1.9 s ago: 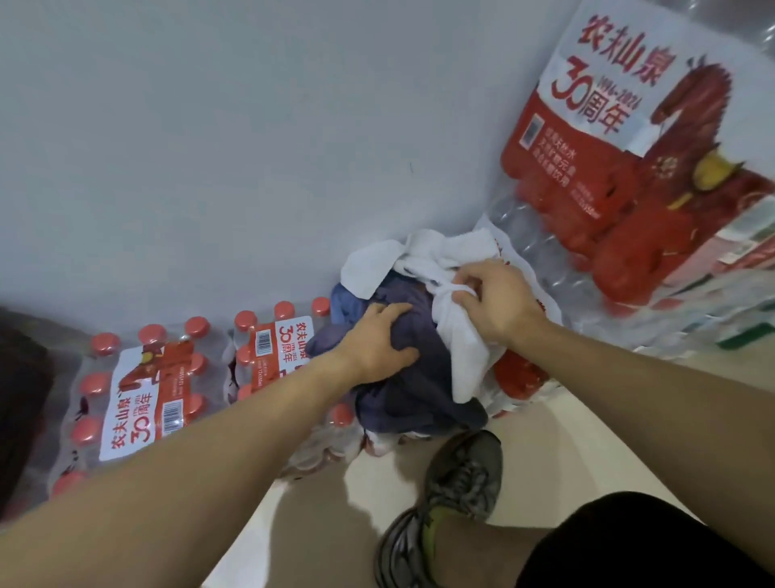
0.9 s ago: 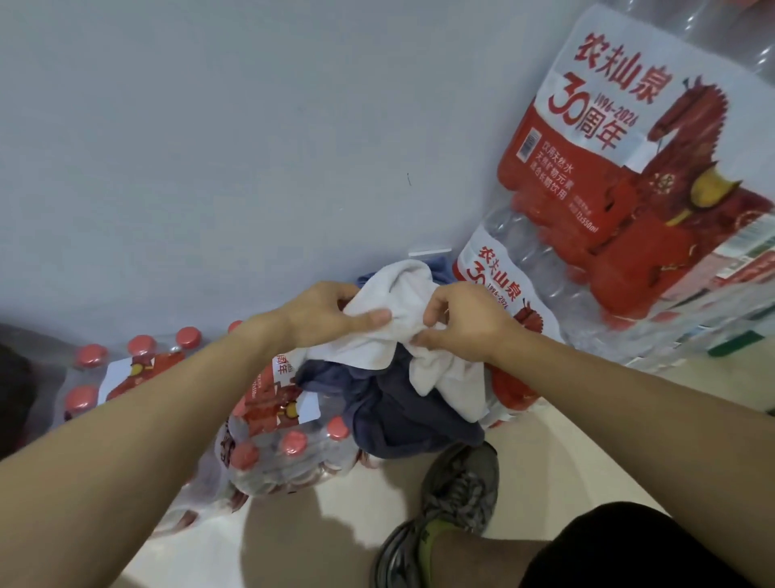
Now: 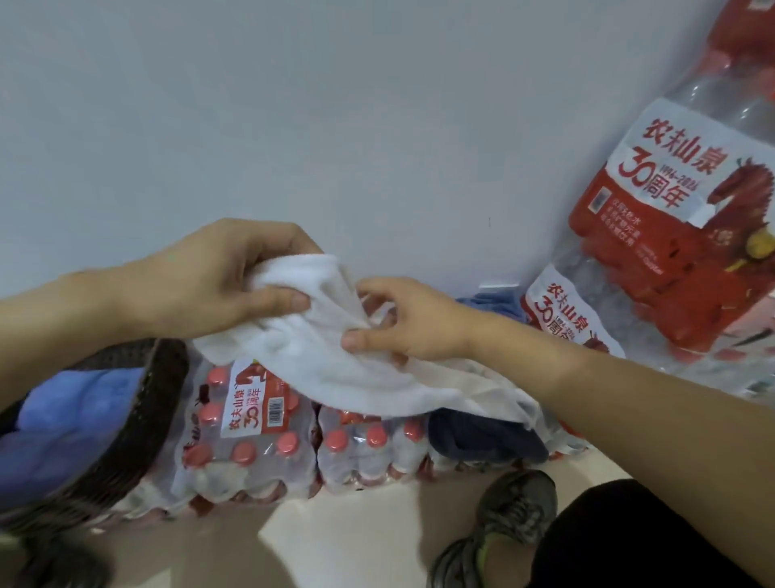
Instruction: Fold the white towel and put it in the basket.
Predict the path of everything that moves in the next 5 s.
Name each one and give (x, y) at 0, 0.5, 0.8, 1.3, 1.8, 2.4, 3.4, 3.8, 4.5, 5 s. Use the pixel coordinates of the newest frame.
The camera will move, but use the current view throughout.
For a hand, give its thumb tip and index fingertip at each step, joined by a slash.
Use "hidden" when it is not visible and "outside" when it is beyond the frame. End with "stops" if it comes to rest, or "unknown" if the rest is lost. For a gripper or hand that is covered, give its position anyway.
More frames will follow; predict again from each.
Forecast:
white towel: (345, 352) (231, 396) (220, 391) (238, 372) (247, 361) (269, 359) (215, 409) (250, 402) (249, 399) (233, 414)
left hand: (309, 302)/(323, 276) (212, 366)/(200, 366) (198, 376)/(178, 360) (186, 385)/(179, 377) (167, 366)/(157, 368) (147, 310)/(148, 331) (211, 344)/(194, 349) (251, 359)/(235, 362) (260, 345)/(251, 296) (256, 340)/(265, 367)
right hand: (340, 343)/(342, 309) (248, 364)/(267, 366) (238, 356)/(287, 341) (299, 327)/(329, 314) (333, 296)/(380, 299) (408, 338)/(412, 337) (305, 348)/(319, 341) (320, 270)/(325, 280) (264, 299)/(291, 269) (267, 329)/(287, 299)

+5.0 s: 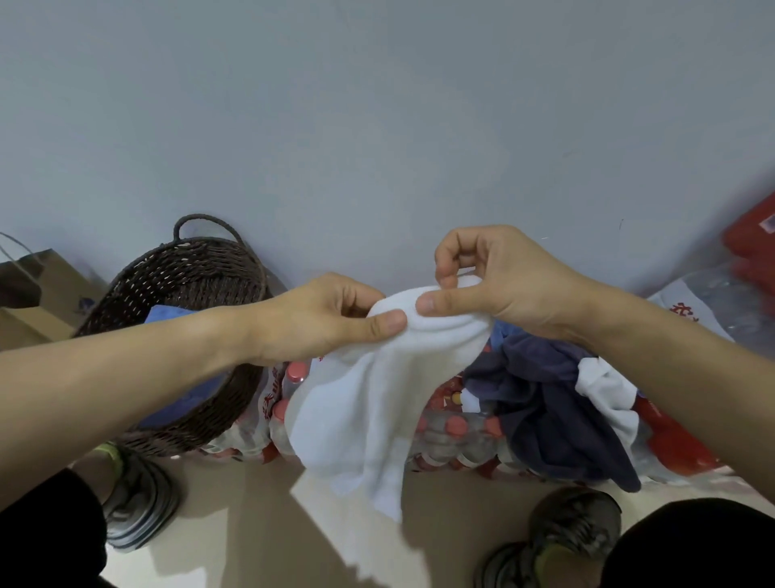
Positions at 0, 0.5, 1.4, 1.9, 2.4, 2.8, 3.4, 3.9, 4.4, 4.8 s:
white towel: (375, 388) (384, 374) (392, 374) (390, 377) (393, 380) (392, 388) (389, 396) (386, 407) (391, 413) (395, 389)
left hand: (414, 318)/(403, 344) (395, 278)/(388, 313) (321, 287)/(322, 292) (323, 289)/(316, 295) (333, 304)/(308, 292) (315, 395)/(295, 401) (312, 440)/(301, 461) (287, 428)/(279, 446) (294, 386)/(283, 394) (326, 385)/(299, 355)
right hand: (417, 307)/(441, 278) (410, 303)/(419, 306) (471, 292)/(481, 299) (461, 299)/(468, 298) (460, 305)/(475, 302) (451, 394)/(467, 383) (438, 453)/(446, 457) (435, 467)/(442, 458) (504, 410)/(503, 445) (470, 390)/(492, 374)

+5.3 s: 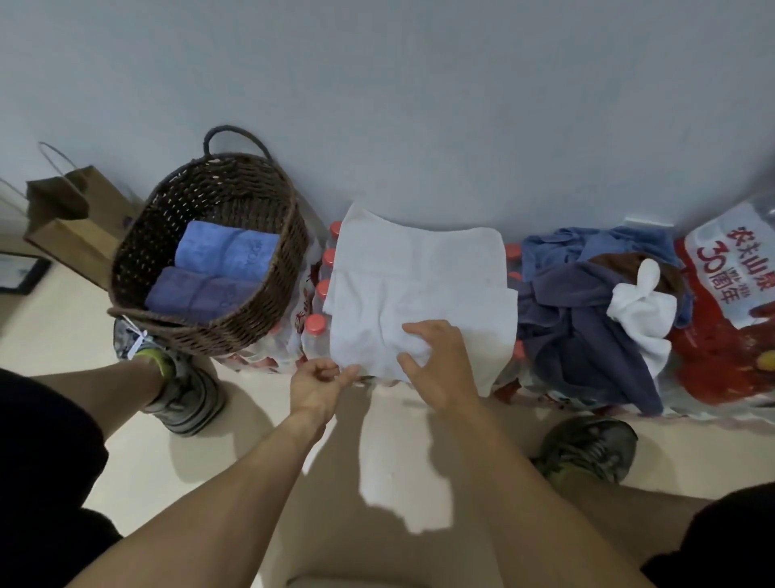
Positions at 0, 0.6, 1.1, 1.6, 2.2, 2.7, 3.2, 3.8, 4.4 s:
white towel: (420, 306) (423, 303) (431, 297) (424, 283) (431, 318) (424, 293) (418, 294) (415, 301) (419, 284)
left hand: (356, 371)/(338, 368) (379, 339)/(359, 328) (433, 273)/(426, 254) (368, 231)/(360, 249) (347, 265)/(342, 286) (326, 222)/(331, 233) (347, 222)/(342, 226) (344, 212)/(338, 214) (357, 193)/(348, 211)
right hand: (404, 356)/(404, 329) (363, 388)/(378, 356) (423, 259)/(415, 297) (410, 323)/(424, 317) (528, 343)/(509, 340) (558, 227)/(567, 196) (525, 219)/(522, 219) (495, 229)/(502, 232) (497, 232)/(498, 231)

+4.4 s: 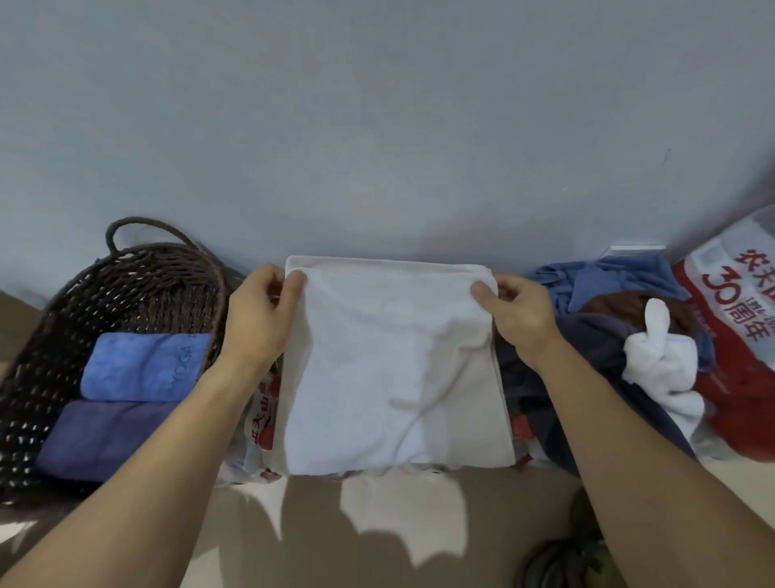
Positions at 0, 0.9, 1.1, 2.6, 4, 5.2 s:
white towel: (392, 366) (393, 371) (383, 371) (372, 381) (386, 377) (381, 374)
left hand: (299, 273)/(293, 295) (315, 262)/(318, 271) (337, 260)/(336, 277) (281, 498)/(247, 497) (334, 324)/(311, 292) (463, 353)/(465, 313)
right hand: (473, 287)/(474, 285) (473, 266)/(477, 249) (340, 275)/(338, 253) (293, 285)/(300, 270) (448, 273)/(472, 297) (476, 411)/(488, 428)

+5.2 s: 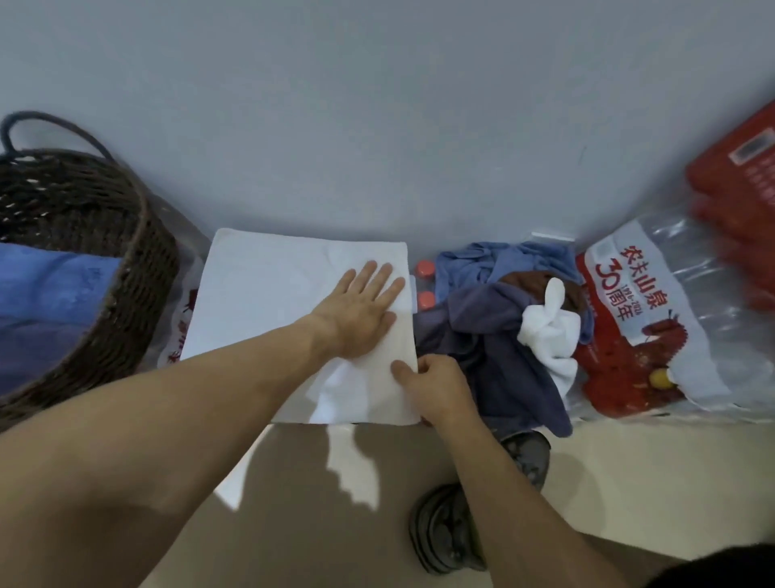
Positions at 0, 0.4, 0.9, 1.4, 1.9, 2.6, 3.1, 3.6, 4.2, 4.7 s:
white towel: (309, 321) (313, 329) (312, 329) (313, 328) (315, 321) (303, 318) (312, 338) (308, 287) (329, 251) (329, 268)
left hand: (390, 310)/(397, 274) (366, 319)/(366, 283) (248, 423)/(248, 390) (239, 419)/(240, 376) (230, 360)/(237, 353) (218, 324)/(195, 347) (180, 305)/(194, 321) (143, 217)/(152, 253) (119, 149)/(171, 180) (154, 240)/(185, 259)
right hand: (394, 362)/(403, 378) (419, 379)/(418, 401) (333, 402)/(342, 379) (382, 422)/(377, 382) (379, 403)/(377, 379) (383, 374)/(383, 367) (419, 318)/(409, 332) (448, 241)/(452, 279) (519, 193)/(489, 207) (481, 270)/(463, 271)

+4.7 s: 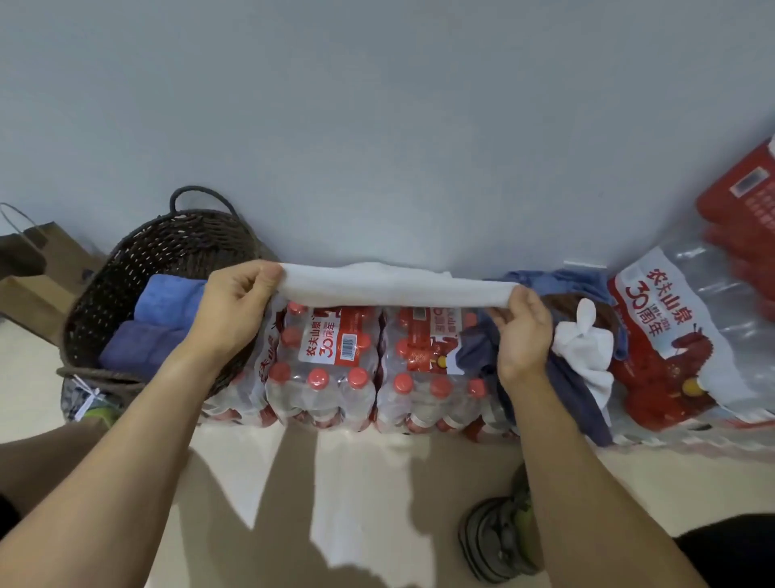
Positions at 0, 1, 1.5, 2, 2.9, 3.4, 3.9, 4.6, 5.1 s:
white towel: (394, 286) (370, 347) (379, 351) (378, 360) (377, 361) (374, 362) (388, 355) (352, 343) (340, 346)
left hand: (279, 266)/(297, 279) (281, 292)/(283, 324) (293, 316)/(286, 331) (305, 321)/(303, 308) (292, 309)/(275, 298) (367, 356)/(359, 323) (375, 332)/(367, 296) (356, 293)/(374, 317) (318, 321)/(317, 317)
right hand: (514, 289)/(498, 289) (451, 312)/(448, 317) (465, 328)/(473, 330) (445, 333)/(469, 336) (447, 325)/(460, 336) (441, 340)/(450, 341) (473, 330)/(472, 344) (337, 326)/(345, 314) (340, 342)/(350, 323)

